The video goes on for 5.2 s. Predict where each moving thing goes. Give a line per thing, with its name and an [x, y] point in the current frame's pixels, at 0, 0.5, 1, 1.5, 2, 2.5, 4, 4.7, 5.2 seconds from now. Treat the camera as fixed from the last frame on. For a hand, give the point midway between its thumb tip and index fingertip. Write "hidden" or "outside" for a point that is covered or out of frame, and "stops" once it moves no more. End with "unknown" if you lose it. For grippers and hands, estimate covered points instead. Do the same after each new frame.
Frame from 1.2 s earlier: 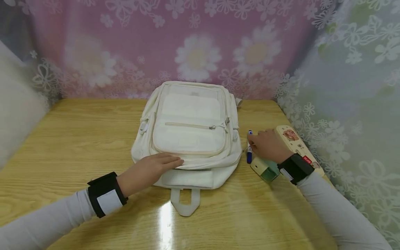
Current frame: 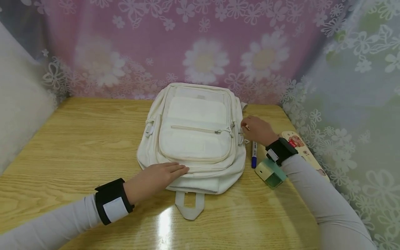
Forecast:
left hand: [182, 173] [182, 173] [182, 172] [183, 174] [193, 172] [228, 170] [205, 176] [154, 154] [150, 149]
right hand: [244, 130] [236, 134] [243, 149] [236, 178] [228, 181] [239, 180] [233, 166] [235, 164] [230, 164]

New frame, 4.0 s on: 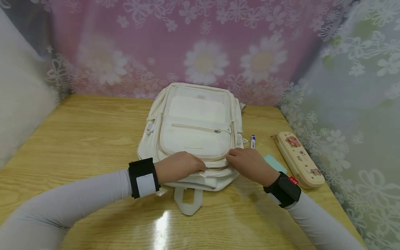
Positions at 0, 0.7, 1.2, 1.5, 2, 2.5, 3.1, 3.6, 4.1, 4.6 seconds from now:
cream pencil case with cartoon stickers: [299, 160] [299, 160] [299, 160] [299, 160] [299, 160] [299, 160] [299, 160] [299, 160] [299, 160] [296, 152]
left hand: [204, 173] [155, 150] [152, 146] [153, 148] [152, 139] [153, 114] [170, 124] [196, 136] [195, 126] [195, 123]
right hand: [231, 164] [234, 162] [228, 161] [205, 164] [202, 162] [208, 161] [213, 153] [216, 144] [265, 142] unknown

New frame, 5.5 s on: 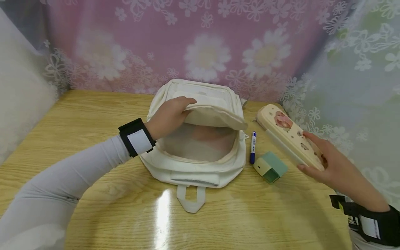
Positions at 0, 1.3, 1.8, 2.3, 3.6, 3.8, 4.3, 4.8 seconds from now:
cream pencil case with cartoon stickers: [291, 138] [195, 125] [191, 121] hidden hidden hidden hidden hidden
mint green and cream pencil sharpener: [271, 167] [271, 167] [271, 167] hidden [266, 165] [265, 164] [243, 148] [184, 131]
left hand: [198, 108] [198, 100] stops
right hand: [302, 150] [200, 130] [199, 137] [197, 109] [269, 161] [269, 162] [247, 146] [184, 129]

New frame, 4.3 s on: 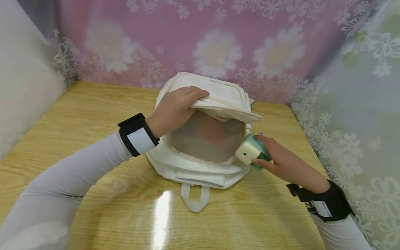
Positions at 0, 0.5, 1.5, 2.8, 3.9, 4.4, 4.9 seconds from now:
mint green and cream pencil sharpener: [252, 151] [192, 130] [188, 123] hidden hidden hidden hidden
left hand: [205, 99] [206, 100] [206, 103] [168, 106] [166, 117] [163, 142] [173, 161]
right hand: [255, 148] [191, 127] [204, 138] [216, 147] [216, 149] [213, 149] [210, 155]

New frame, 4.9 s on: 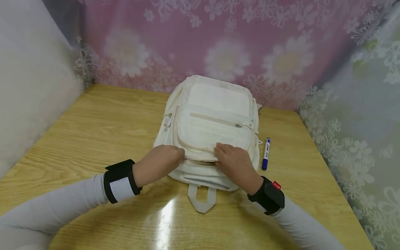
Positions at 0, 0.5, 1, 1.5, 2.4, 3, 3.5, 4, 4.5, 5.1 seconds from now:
left hand: [182, 161] [186, 152] [179, 158] [184, 150] [185, 147] [184, 147] [183, 148] [183, 149] [183, 150] [184, 152]
right hand: [218, 157] [190, 155] [181, 158] [187, 161] [218, 168] [262, 164] [265, 142] [264, 119] [265, 114] [260, 123]

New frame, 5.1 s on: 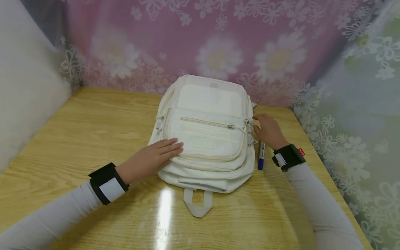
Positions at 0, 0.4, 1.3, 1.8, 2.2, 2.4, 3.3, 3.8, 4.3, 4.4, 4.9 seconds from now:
left hand: [178, 155] [178, 155] [215, 149] [216, 152] [233, 165] [233, 167] [225, 169] [194, 161] [175, 151] stops
right hand: [255, 123] [248, 128] [251, 153] [235, 178] [240, 181] [242, 182] [244, 153] [242, 154] [241, 153] [238, 153] [229, 155]

